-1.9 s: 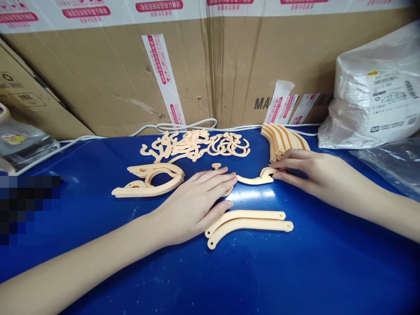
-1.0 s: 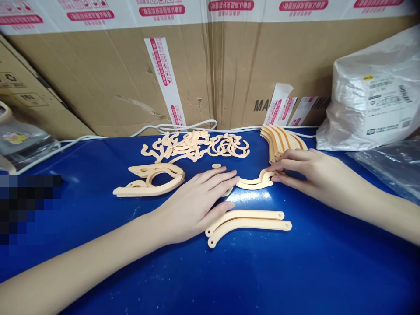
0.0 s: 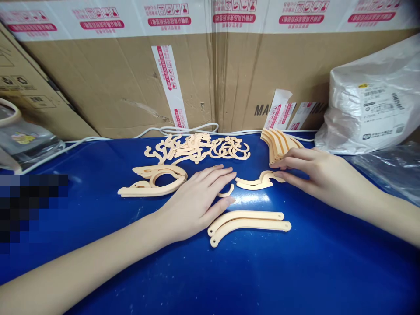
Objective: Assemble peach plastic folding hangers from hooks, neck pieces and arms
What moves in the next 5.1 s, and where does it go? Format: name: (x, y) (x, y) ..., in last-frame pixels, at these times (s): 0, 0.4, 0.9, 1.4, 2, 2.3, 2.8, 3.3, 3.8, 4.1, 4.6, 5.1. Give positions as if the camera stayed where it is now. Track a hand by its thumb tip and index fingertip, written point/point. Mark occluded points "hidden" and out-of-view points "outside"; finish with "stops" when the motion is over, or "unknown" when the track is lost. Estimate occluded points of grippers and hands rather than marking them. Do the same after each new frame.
peach plastic hanger hook: (226, 193) (226, 193) (220, 189) (219, 191) (221, 190) (217, 183) (215, 180) (230, 197) (241, 207) (241, 194) (242, 189) (246, 194)
left hand: (233, 199)/(236, 177) (233, 195)/(232, 176) (219, 200)/(223, 196) (218, 198)/(216, 197) (218, 199)/(219, 199) (213, 192)/(213, 193) (206, 187)/(207, 190) (221, 213)/(225, 210) (222, 235)/(237, 224) (224, 213)/(232, 208) (229, 216)/(238, 205) (232, 220)/(228, 215)
right hand: (279, 175)/(270, 170) (281, 181)/(268, 175) (269, 198)/(251, 190) (270, 197)/(255, 195) (270, 197)/(258, 196) (271, 198)/(258, 196) (272, 199)/(258, 196) (271, 202)/(260, 198) (266, 208)/(254, 202) (274, 198)/(258, 187) (277, 199)/(264, 191) (273, 213)/(260, 204)

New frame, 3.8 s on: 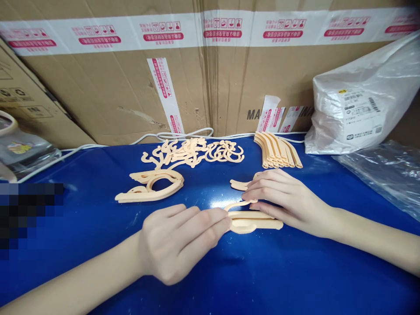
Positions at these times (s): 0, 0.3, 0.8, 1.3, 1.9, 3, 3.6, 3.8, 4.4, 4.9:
peach plastic hanger hook: (233, 207) (232, 195) (234, 189) (237, 194) (244, 196) (265, 167) (265, 171) (265, 173) (263, 179) (265, 179)
peach plastic hanger arm: (249, 224) (249, 224) (249, 224) (249, 224) (249, 224) (245, 227) (243, 206) (243, 205) (224, 208) (167, 211)
left hand: (215, 233)/(228, 223) (217, 213)/(224, 208) (222, 215)/(230, 205) (224, 220)/(221, 215) (218, 212)/(224, 205) (220, 242)/(209, 240) (206, 195)/(201, 199) (205, 192)/(200, 194) (196, 173)/(196, 177) (181, 161)/(189, 168)
right hand: (256, 207)/(245, 202) (263, 197)/(248, 188) (266, 198)/(253, 191) (263, 211)/(250, 203) (263, 231)/(248, 231) (264, 196)/(252, 198) (264, 198)/(253, 203) (265, 200)/(253, 208) (268, 203)/(254, 218) (267, 202)/(255, 217)

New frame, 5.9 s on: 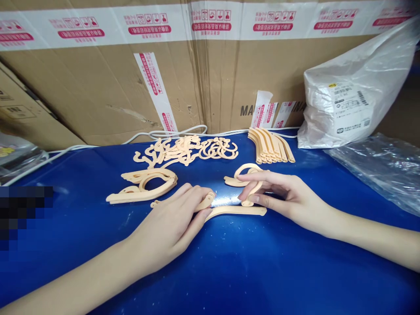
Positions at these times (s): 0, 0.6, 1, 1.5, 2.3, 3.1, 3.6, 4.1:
peach plastic hanger hook: (257, 175) (252, 193) (252, 191) (251, 183) stops
peach plastic hanger arm: (200, 203) (214, 212) (215, 213) (214, 209) (217, 214) (224, 212) (227, 214) (228, 213)
left hand: (209, 208)/(213, 207) (218, 220)/(228, 206) (212, 221)/(226, 213) (211, 218)/(219, 217) (211, 223)/(225, 216) (215, 220)/(231, 206) (202, 215)/(233, 206) (206, 214)/(231, 206)
right hand: (253, 198)/(236, 183) (249, 212)/(237, 199) (251, 199)/(232, 187) (249, 201)/(238, 200) (249, 207)/(242, 203) (251, 200)/(246, 194) (249, 203)/(244, 200) (247, 201)/(245, 202)

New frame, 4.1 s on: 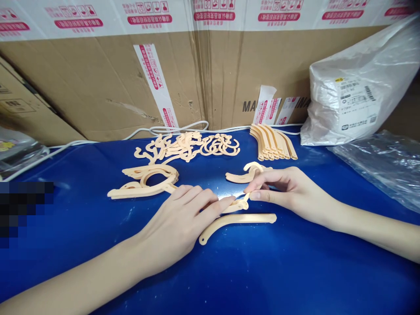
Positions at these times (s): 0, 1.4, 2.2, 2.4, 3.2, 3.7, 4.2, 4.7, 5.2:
peach plastic hanger arm: (230, 208) (231, 211) (224, 200) (224, 201) (226, 206) (227, 205) (224, 200) (227, 206) (227, 207)
left hand: (208, 209)/(233, 202) (208, 211)/(234, 205) (210, 203)/(225, 197) (213, 205)/(225, 199) (211, 206)/(231, 200) (210, 206)/(231, 200) (210, 203)/(228, 196) (213, 207)/(233, 199) (209, 208)/(232, 201)

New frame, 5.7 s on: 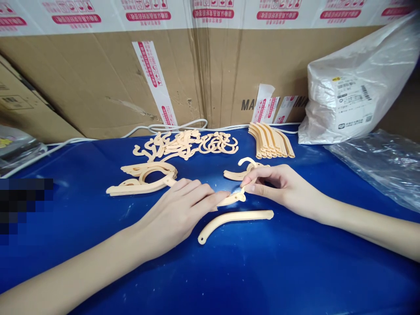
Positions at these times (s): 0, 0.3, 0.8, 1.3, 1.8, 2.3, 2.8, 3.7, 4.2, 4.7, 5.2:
peach plastic hanger hook: (251, 175) (251, 175) (250, 175) (250, 175) (220, 165) (181, 147) (174, 163) (209, 168) (218, 180) (221, 181) (217, 177)
peach plastic hanger arm: (224, 201) (224, 200) (223, 200) (221, 197) (204, 194) (173, 208) (169, 222) (170, 230) (169, 229) (171, 238) (175, 244)
peach plastic hanger arm: (233, 216) (233, 216) (233, 216) (233, 216) (230, 216) (237, 210) (241, 201) (241, 208) (235, 209) stops
left hand: (207, 202)/(227, 195) (209, 201)/(226, 195) (208, 200)/(228, 193) (213, 201)/(225, 192) (210, 198)/(218, 186) (201, 185)/(210, 177) (202, 176)/(210, 199) (211, 192)/(214, 213) (211, 190)/(220, 198) (217, 197)/(225, 210) (219, 204)/(227, 205)
right hand: (245, 188)/(243, 192) (244, 186)/(243, 191) (242, 185)/(240, 190) (242, 185)/(237, 189) (245, 214)/(235, 202) (243, 212)/(238, 212) (250, 198)/(244, 200) (246, 212)/(239, 204) (241, 214)/(237, 202) (243, 209)/(240, 201) (242, 215)/(243, 206)

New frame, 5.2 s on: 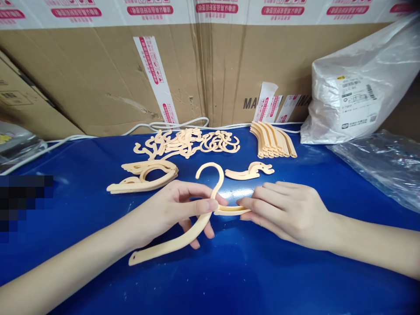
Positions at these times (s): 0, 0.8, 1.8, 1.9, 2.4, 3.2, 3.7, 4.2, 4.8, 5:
peach plastic hanger hook: (219, 176) (224, 172) (224, 175) (225, 175) (228, 178) (226, 177) (226, 175) (232, 175) stops
peach plastic hanger arm: (177, 243) (187, 229) (182, 235) (182, 236) (183, 237) (182, 234) (189, 231) (200, 226) (204, 223) (207, 216)
peach plastic hanger arm: (239, 210) (241, 217) (241, 218) (241, 219) (242, 223) (241, 212) (241, 220) stops
left hand: (221, 203)/(229, 204) (223, 200)/(230, 204) (221, 200)/(233, 201) (220, 201)/(233, 202) (221, 206)/(232, 218) (223, 201)/(233, 206) (225, 207)/(231, 209) (224, 205)/(227, 233) (219, 208)/(217, 235) (216, 209)/(215, 229)
right hand: (245, 215)/(245, 206) (244, 222)/(252, 216) (246, 228)/(249, 216) (246, 229)/(248, 214) (250, 228)/(249, 212) (247, 217)/(248, 203) (247, 227)/(248, 216) (249, 228)/(253, 224) (250, 229)/(254, 229) (249, 223)/(255, 224)

